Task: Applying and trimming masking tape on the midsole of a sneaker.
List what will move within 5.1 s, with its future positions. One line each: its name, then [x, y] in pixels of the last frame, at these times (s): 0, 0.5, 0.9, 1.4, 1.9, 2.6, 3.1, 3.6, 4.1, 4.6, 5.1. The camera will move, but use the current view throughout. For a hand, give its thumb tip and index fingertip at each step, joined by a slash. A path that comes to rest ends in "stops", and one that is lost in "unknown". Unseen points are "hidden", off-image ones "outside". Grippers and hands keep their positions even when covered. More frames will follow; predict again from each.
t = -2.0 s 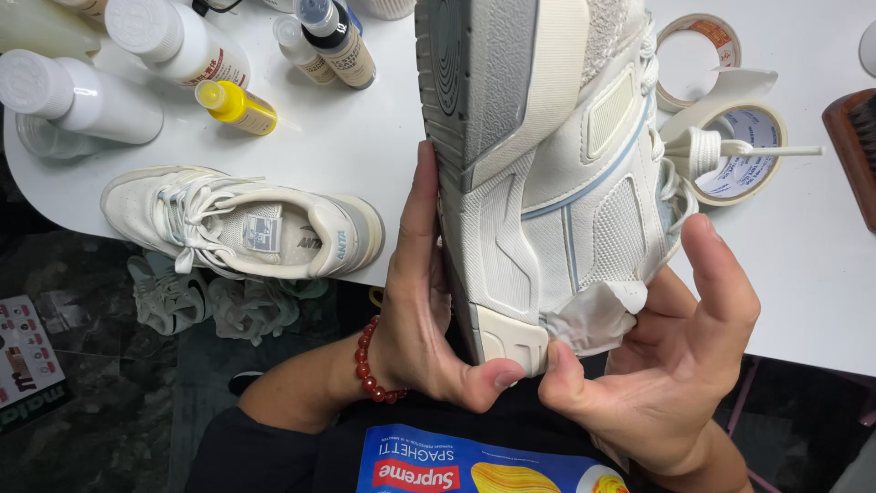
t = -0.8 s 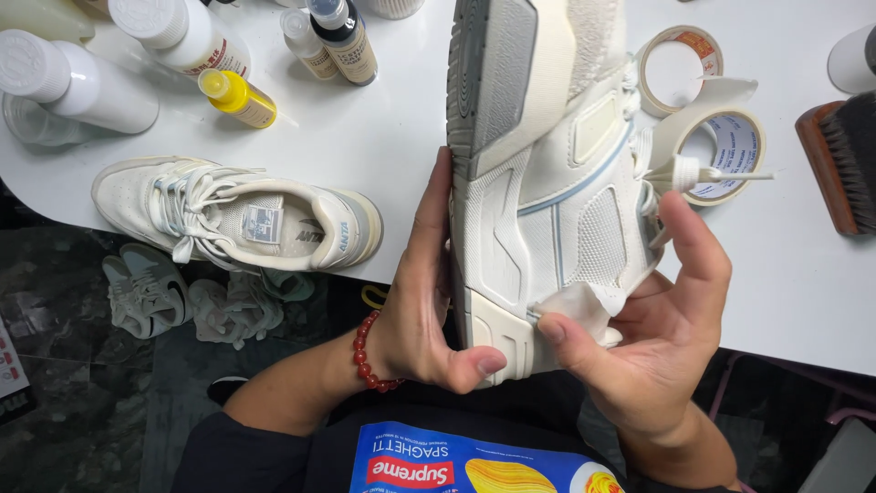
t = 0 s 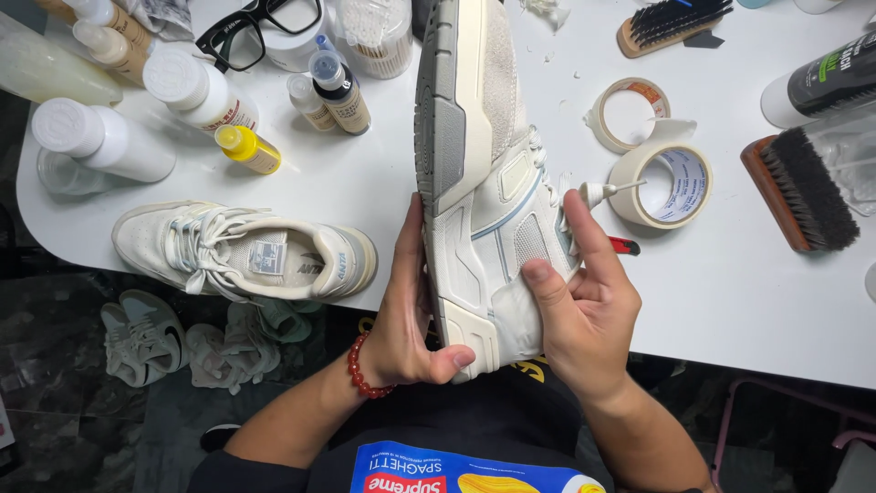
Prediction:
white sneaker with masking tape on its heel: [489, 199] [484, 196] [468, 182] [463, 182] [497, 237] [525, 314] [492, 310] [500, 247] [493, 211] [491, 225] [486, 236]
left hand: [469, 357]/[416, 197] [468, 339]/[415, 191] [440, 313]/[410, 171] [421, 291]/[428, 157] [426, 272]/[500, 243] [499, 405]/[419, 195] [463, 300]/[433, 167] [476, 164]/[462, 116] [499, 155]/[481, 73] [468, 138]/[459, 83] [266, 399]/[274, 393]
right hand: [534, 265]/[569, 197] [534, 256]/[561, 193] [536, 262]/[582, 184] [527, 297]/[556, 236] [566, 305]/[583, 265] [611, 329]/[592, 219] [548, 320]/[554, 203] [536, 188]/[527, 142] [538, 177]/[534, 135] [530, 168]/[519, 146] [525, 171]/[517, 156]

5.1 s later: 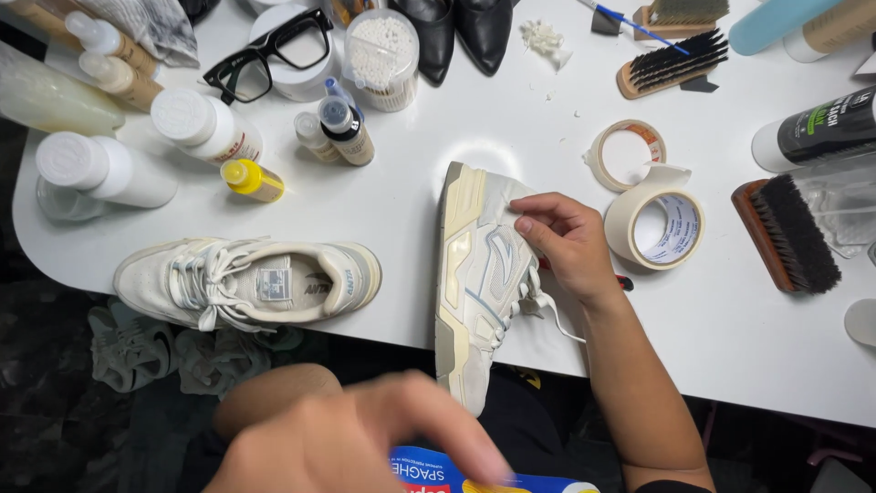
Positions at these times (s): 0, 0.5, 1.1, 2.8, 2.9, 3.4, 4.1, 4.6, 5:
white sneaker with masking tape on its heel: [482, 281] [468, 294] [468, 286] [461, 292] [460, 293] [474, 316] [504, 299] stops
narrow masking tape roll with orange core: [627, 155] [627, 155] [627, 155] [627, 155] [627, 155] [627, 155] [611, 168] [611, 172] [566, 310]
left hand: outside outside [274, 379]/[277, 377] unknown
right hand: [520, 222]/[513, 207] [516, 222]/[509, 207] [515, 219]/[508, 204] [513, 220]/[506, 204] [512, 220]/[505, 204] [540, 235]/[542, 215] [598, 198]/[617, 179] [594, 210]/[604, 217] [574, 351]/[565, 348]

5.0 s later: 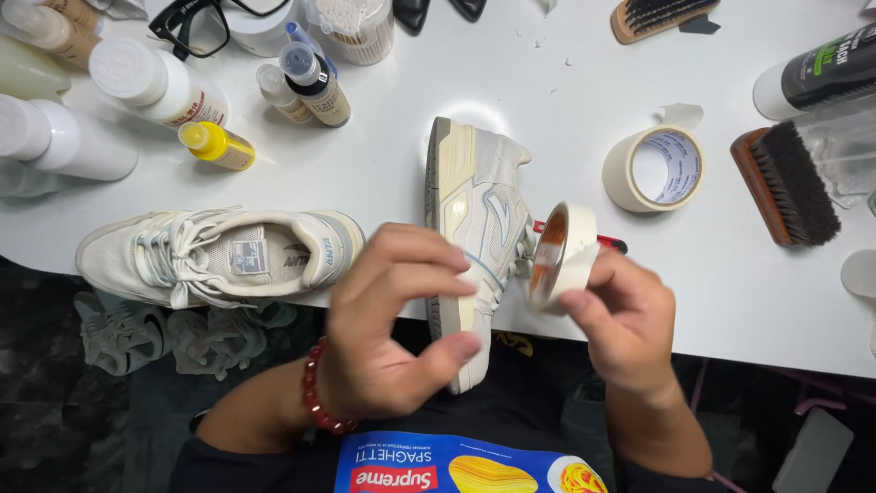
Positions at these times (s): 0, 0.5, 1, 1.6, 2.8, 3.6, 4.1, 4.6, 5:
narrow masking tape roll with orange core: [564, 257] [513, 388] [490, 426] [505, 447] [487, 447] [462, 414] [458, 400] [459, 408] [445, 418]
small torn piece of masking tape: hidden hidden hidden hidden [559, 411] [526, 391] [506, 379] [503, 389] [556, 325]
left hand: [474, 384]/[473, 319] [515, 441]/[530, 346] [502, 478]/[515, 403] [478, 413]/[489, 390] [478, 427]/[520, 412] [501, 406]/[502, 379] [489, 397]/[482, 385] [482, 406]/[473, 394] [459, 408]/[445, 398]
right hand: [570, 296]/[561, 295] [530, 435]/[538, 360] [537, 472]/[542, 450] [577, 484]/[585, 475] [569, 407]/[579, 390] [517, 413]/[511, 380] [517, 387]/[516, 363] [510, 390]/[520, 374] [629, 331]/[631, 335]

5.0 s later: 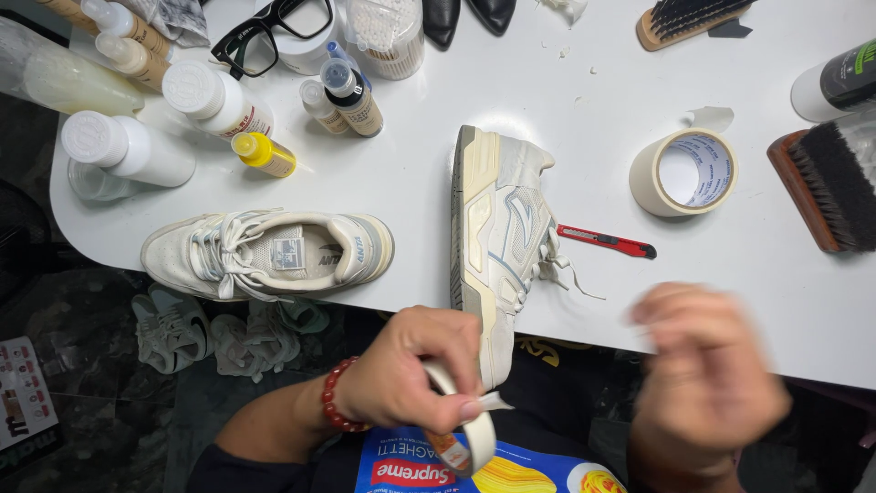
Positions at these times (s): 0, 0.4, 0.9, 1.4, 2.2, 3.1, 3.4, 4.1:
white sneaker with masking tape on its heel: [498, 246] [498, 246] [498, 246] [493, 258] [510, 261] [492, 290] [483, 293] [482, 295]
narrow masking tape roll with orange core: [456, 418] [391, 300] [368, 130] [366, 175] stops
small torn piece of masking tape: [566, 333] [605, 291] [575, 168] [541, 162] [613, 206] [569, 317] [544, 321] [514, 300]
left hand: [471, 411]/[458, 401] [386, 314]/[377, 265] [370, 156]/[377, 101] [445, 260]/[435, 193] [472, 336]/[438, 265] [464, 309]/[421, 182] [455, 286]/[421, 190] [466, 289]/[449, 204]
right hand: [637, 339]/[639, 342] [619, 298]/[621, 286] [541, 223]/[574, 163] [493, 237]/[551, 144] [518, 310]/[643, 198] [592, 326]/[594, 302] [550, 329]/[559, 302] [526, 305]/[530, 261]

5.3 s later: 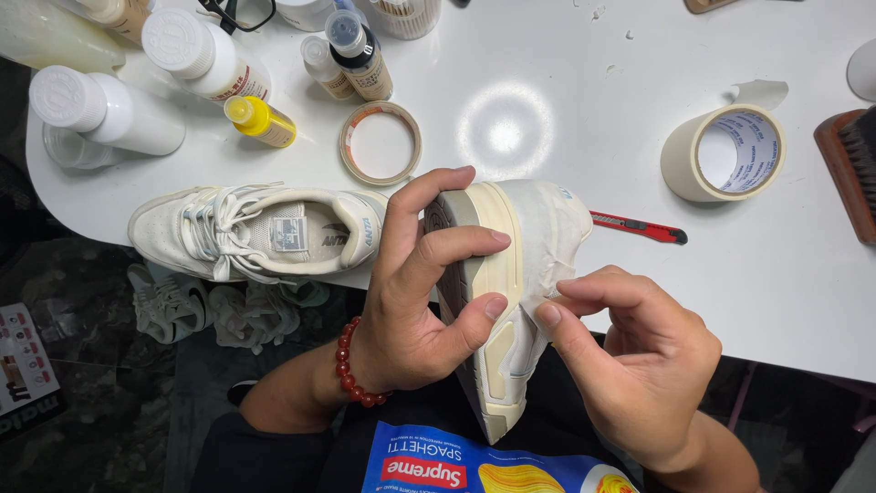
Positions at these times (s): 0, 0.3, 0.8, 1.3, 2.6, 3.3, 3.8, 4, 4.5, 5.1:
small torn piece of masking tape: [539, 310] [539, 311] [525, 326] [536, 335] [520, 331] [520, 320] [521, 320] [523, 315] [526, 308] [525, 305]
left hand: [493, 303]/[491, 243] [479, 290]/[486, 263] [506, 328]/[500, 311] [516, 348]/[511, 331] [498, 332]/[475, 313] [511, 333]/[462, 306] [497, 331]/[462, 307] stops
right hand: [545, 316]/[564, 283] [563, 323]/[579, 284] [546, 339]/[568, 286] [538, 352]/[555, 332] [530, 324]/[552, 319] [523, 324]/[547, 313] [537, 312]/[560, 316] [541, 305]/[559, 309] [544, 296]/[561, 298] [546, 295]/[562, 297]

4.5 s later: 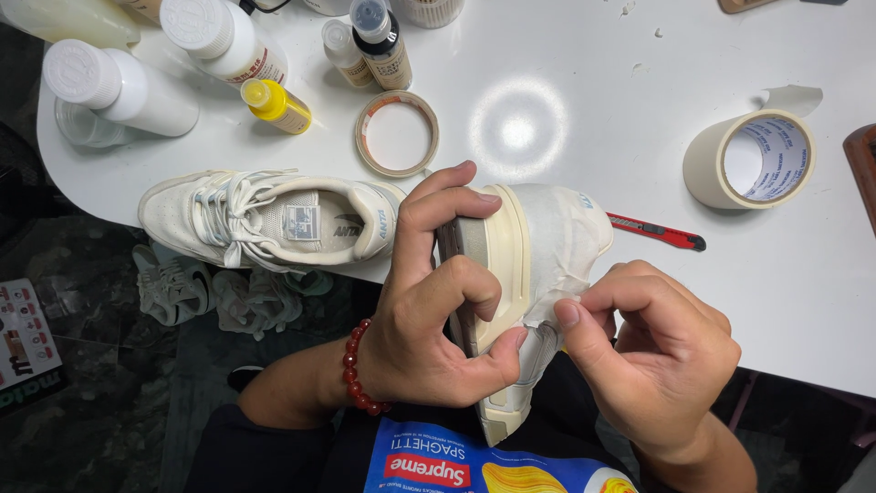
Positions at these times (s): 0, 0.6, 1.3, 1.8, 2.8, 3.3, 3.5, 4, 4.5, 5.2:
small torn piece of masking tape: [545, 311] [544, 308] [551, 321] [535, 320] [526, 321] [525, 315] [525, 314] [525, 312] [526, 318] [522, 331]
left hand: [519, 333]/[480, 305] [517, 329]/[476, 305] [502, 311]/[470, 295] [500, 314]/[471, 296] [498, 309]/[469, 293] [500, 311]/[475, 292] [500, 311]/[475, 293] [502, 311]/[477, 293] [498, 319]/[474, 299] [499, 332]/[481, 311]
right hand: [564, 300]/[582, 303] [565, 299]/[583, 302] [564, 328]/[574, 316] [546, 318]/[559, 311] [548, 319]/[543, 307] [538, 308]/[545, 298] [538, 305]/[545, 296] [537, 306]/[544, 296] [547, 308]/[582, 291] [527, 340]/[533, 321]

